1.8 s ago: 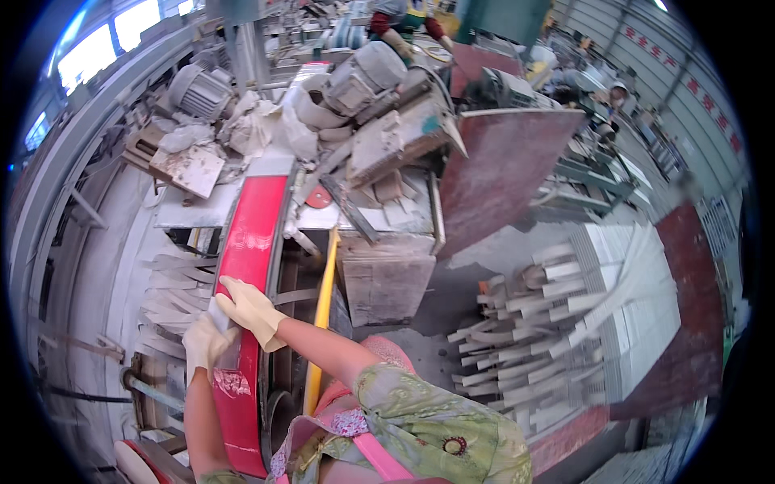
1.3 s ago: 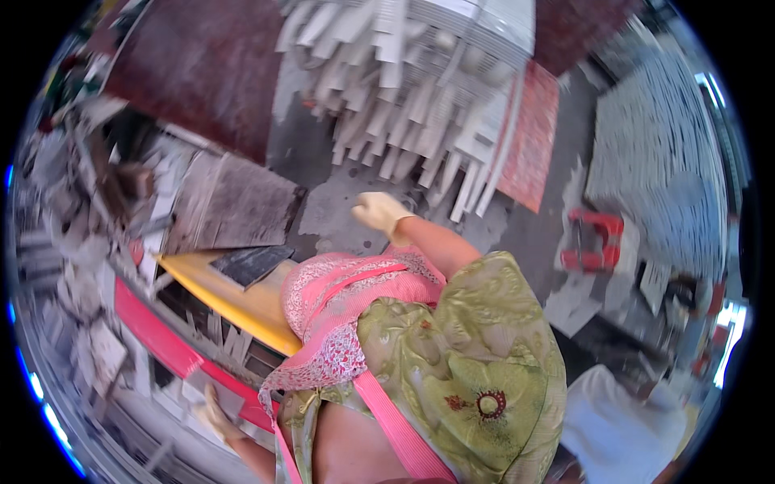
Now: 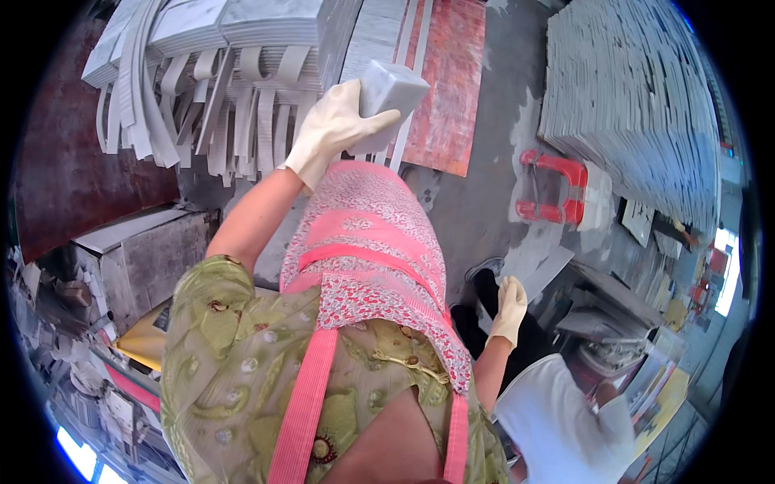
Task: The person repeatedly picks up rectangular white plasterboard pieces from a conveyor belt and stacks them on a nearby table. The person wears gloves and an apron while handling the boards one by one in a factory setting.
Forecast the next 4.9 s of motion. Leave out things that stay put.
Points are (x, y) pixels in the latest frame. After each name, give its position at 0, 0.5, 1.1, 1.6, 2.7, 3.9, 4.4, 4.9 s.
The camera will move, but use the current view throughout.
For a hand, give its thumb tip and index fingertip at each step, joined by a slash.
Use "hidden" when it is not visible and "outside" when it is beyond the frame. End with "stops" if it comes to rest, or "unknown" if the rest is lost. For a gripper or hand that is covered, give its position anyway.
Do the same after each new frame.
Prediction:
stack of small white tiles: (387, 103) (352, 162) (351, 146) (352, 142) (354, 146) (346, 146) (351, 149) (343, 146)
single small white tile: hidden hidden hidden hidden (388, 89) (379, 153) stops
left hand: (395, 115)/(366, 99) (352, 150)/(349, 152) (351, 134)/(345, 136) (355, 142)/(357, 145) (353, 148)/(363, 154) (330, 138)/(325, 147) (329, 142)/(329, 148) (326, 135)/(327, 141)
right hand: (514, 281)/(511, 276) (492, 197)/(486, 197) (478, 196)/(472, 199) (401, 139)/(406, 118) (395, 108)/(399, 87) (385, 138)/(377, 153) (383, 135)/(376, 149) (377, 135)/(369, 145)

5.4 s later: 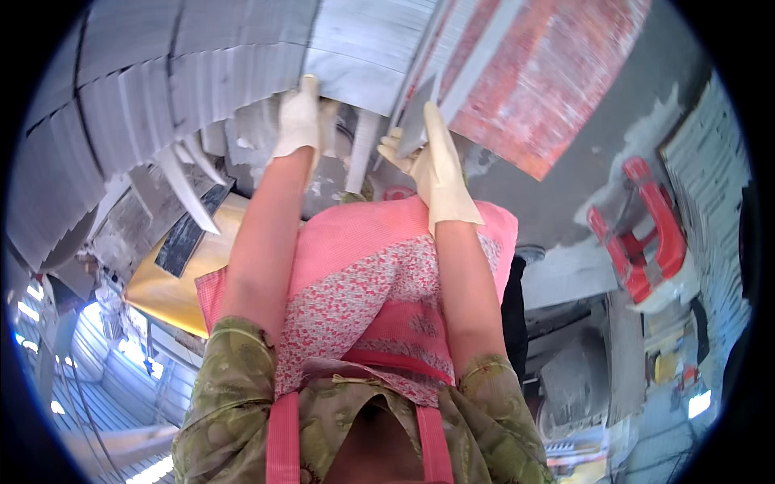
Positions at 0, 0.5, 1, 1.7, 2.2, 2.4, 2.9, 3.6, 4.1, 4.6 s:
stack of small white tiles: (354, 82) (366, 82) (350, 78) (331, 124) stops
single small white tile: (415, 119) (392, 125) (423, 119) (530, 184) outside outside (125, 440) (123, 427) (154, 468) hidden
left hand: (316, 75)/(325, 75) (322, 82)/(333, 89) (311, 82)/(318, 83) (334, 149)/(338, 123) outside/(403, 448) (131, 462)/(153, 450) (108, 383)/(97, 345) (108, 395)/(99, 380) (136, 427)/(132, 403) (89, 352)/(85, 309)
right hand: (434, 108)/(424, 112) (406, 90)/(403, 97) (446, 113)/(423, 113) (531, 151)/(519, 103) outside unknown

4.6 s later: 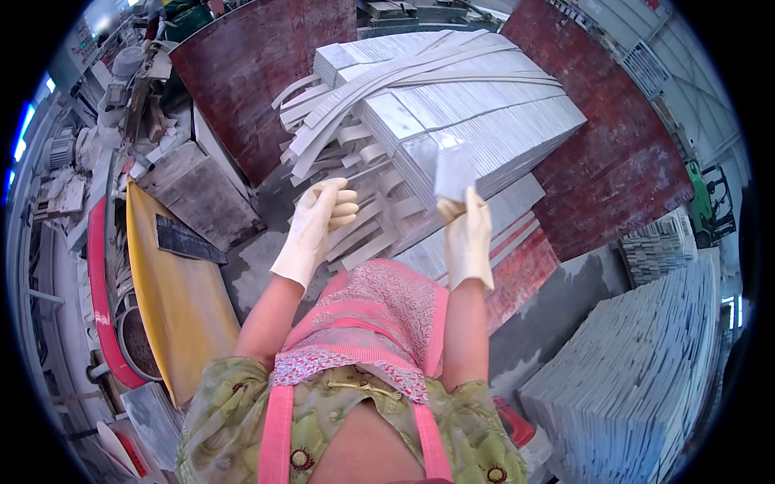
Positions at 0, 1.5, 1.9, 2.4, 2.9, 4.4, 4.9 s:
single small white tile: (454, 174) hidden (449, 139) stops
long white flexible strip: hidden hidden hidden hidden (393, 62) (402, 31) (440, 13)
long white flexible strip: hidden hidden hidden hidden (394, 66) (403, 33) (441, 17)
left hand: (333, 182)/(342, 184) (356, 82)/(352, 78) (351, 91)/(345, 76) (345, 84)/(337, 68) (354, 67)/(345, 66) (360, 41)/(356, 45) (399, 14)/outside
right hand: (474, 189)/(463, 190) (506, 313)/(502, 306) (475, 337)/(470, 332) (463, 350)/(458, 345) (483, 353)/(480, 348) (485, 340)/(481, 336) (486, 322)/(482, 316)

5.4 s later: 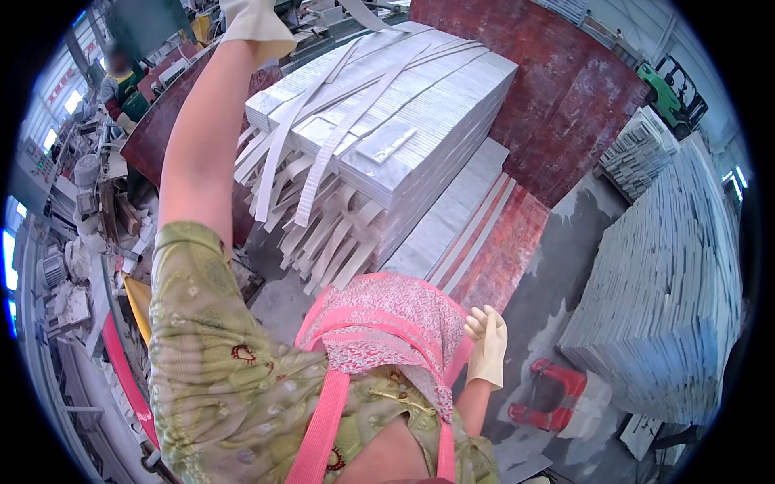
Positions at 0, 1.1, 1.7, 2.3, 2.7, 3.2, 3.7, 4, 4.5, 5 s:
long white flexible strip: (361, 12) (343, 198) (468, 231) (436, 232) (439, 224) (428, 233) (427, 227) (426, 228) (417, 232) (430, 232)
long white flexible strip: (363, 16) (349, 200) (471, 238) (435, 239) (437, 232) (422, 252) (439, 240) (441, 239) (438, 247) (443, 246)
left hand: outside (252, 351)/(238, 317) (354, 312)/(356, 284) (365, 336)/(357, 319) (379, 310)/(372, 295) (378, 295)/(369, 288) (375, 293)/(370, 284) (375, 293)/(370, 283) (380, 295)/(370, 280) (342, 315)/(338, 310)
right hand: (495, 313)/(488, 308) (421, 93)/(405, 85) (547, 163)/(547, 152) (447, 222)/(450, 223) (426, 269)/(419, 274) (398, 286)/(391, 289) (399, 303)/(393, 304) (402, 299)/(397, 300) (407, 293)/(402, 296) (408, 298)/(411, 299)

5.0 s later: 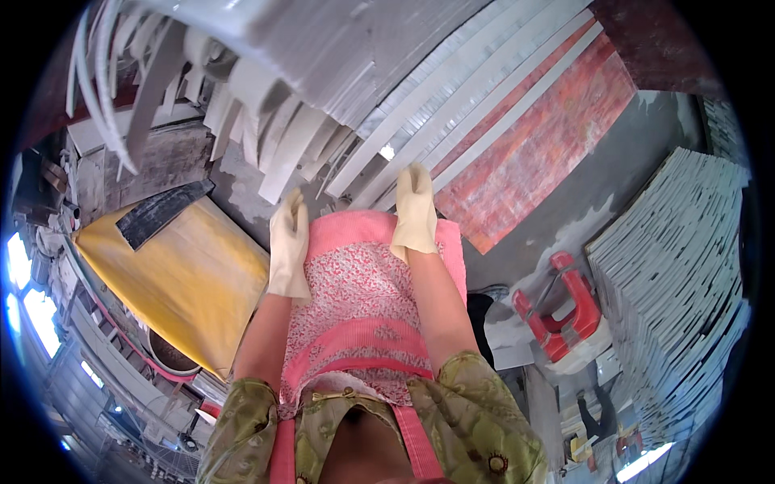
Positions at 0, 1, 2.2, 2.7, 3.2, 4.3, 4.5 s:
long white flexible strip: hidden hidden hidden (614, 254) (530, 90) (505, 75) (499, 70)
left hand: (302, 205)/(298, 192) (146, 42)/(120, 38) (181, 281)/(155, 256) (241, 243)/(244, 212) (297, 256)/(298, 233) (347, 228)/(344, 205) (344, 235)/(339, 211)
right hand: (407, 175)/(415, 168) outside unknown

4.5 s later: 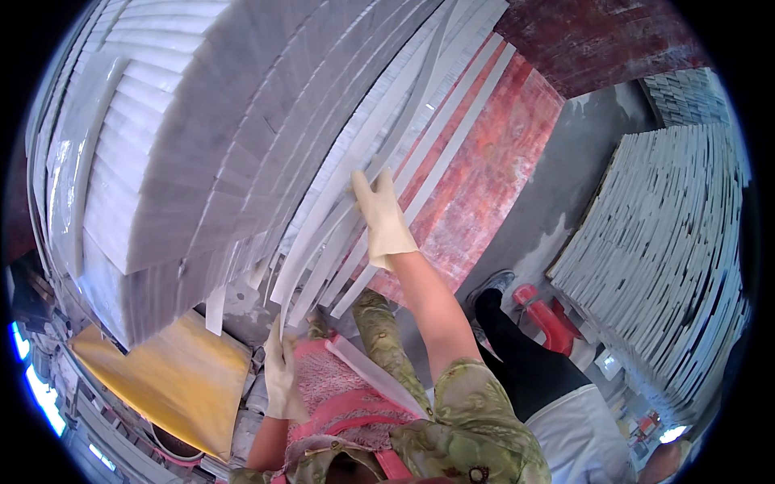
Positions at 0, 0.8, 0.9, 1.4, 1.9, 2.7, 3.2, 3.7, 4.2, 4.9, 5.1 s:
long white flexible strip: (378, 165) (361, 170) (363, 171) (364, 171) (335, 196) (326, 211) (360, 161) stops
left hand: (286, 340)/(278, 319) (303, 337)/(295, 315) (304, 333)/(298, 313) (293, 312)/(286, 292) (262, 282)/(263, 273) (268, 279)/(265, 281) (275, 271)/(268, 275) (273, 269)/(270, 272) (277, 268)/(273, 270) (235, 358)/(238, 355) (225, 366)/(227, 365)
right hand: (361, 179)/(368, 172) (360, 161)/(361, 153) (364, 150)/(362, 143) (364, 147)/(364, 133) (344, 163)/(352, 144) (334, 161)/(342, 147) (380, 187)/(381, 173) (407, 277)/(409, 265) (407, 288)/(409, 276) (412, 333)/(421, 320) (400, 335)/(410, 319)

